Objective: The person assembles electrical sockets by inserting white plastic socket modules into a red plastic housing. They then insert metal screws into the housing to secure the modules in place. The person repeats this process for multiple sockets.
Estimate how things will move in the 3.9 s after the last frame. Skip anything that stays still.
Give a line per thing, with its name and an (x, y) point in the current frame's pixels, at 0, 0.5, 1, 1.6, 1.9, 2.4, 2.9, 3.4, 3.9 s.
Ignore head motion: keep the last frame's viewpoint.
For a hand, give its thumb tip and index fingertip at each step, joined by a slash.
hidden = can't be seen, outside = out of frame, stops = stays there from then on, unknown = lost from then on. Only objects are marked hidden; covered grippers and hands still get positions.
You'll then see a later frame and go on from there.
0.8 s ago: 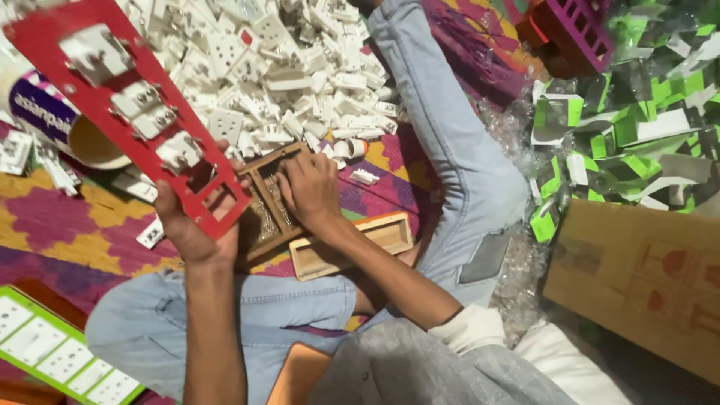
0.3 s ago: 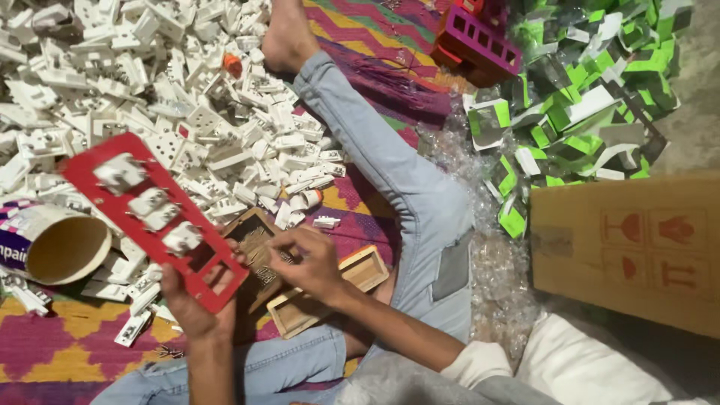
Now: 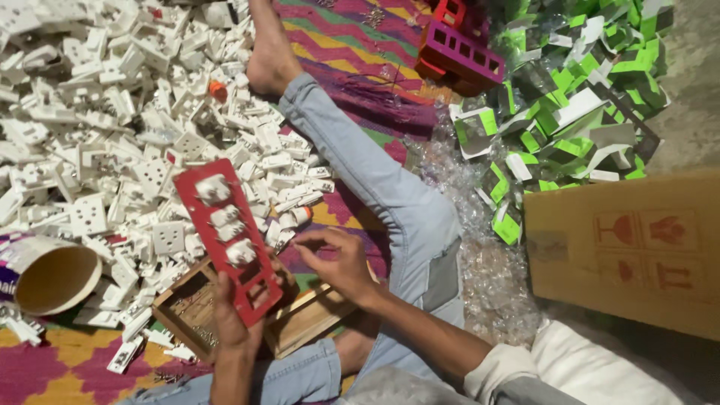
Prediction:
red plastic housing with white socket modules: (228, 236) (263, 238) (258, 237) (252, 245) (257, 243) (252, 244) (250, 246) (244, 245) (236, 246)
small metal screw: (291, 244) (282, 237) (278, 242) (271, 248) (275, 247) (270, 247) (272, 249) (266, 250) hidden
left hand: (219, 273)/(251, 248) (247, 265)/(271, 251) (238, 267)/(275, 252) (236, 273)/(272, 258) (239, 270)/(278, 255) (235, 272)/(273, 256) (236, 275)/(272, 256) (231, 278)/(259, 254) (222, 279)/(250, 253)
right hand: (303, 250)/(299, 239) (289, 241)/(286, 232) (286, 244)/(283, 238) (279, 251)/(275, 246) (282, 251)/(277, 246) (280, 252)/(272, 247) (278, 254)/(278, 247) (273, 262)/(270, 247) (269, 270)/(259, 246)

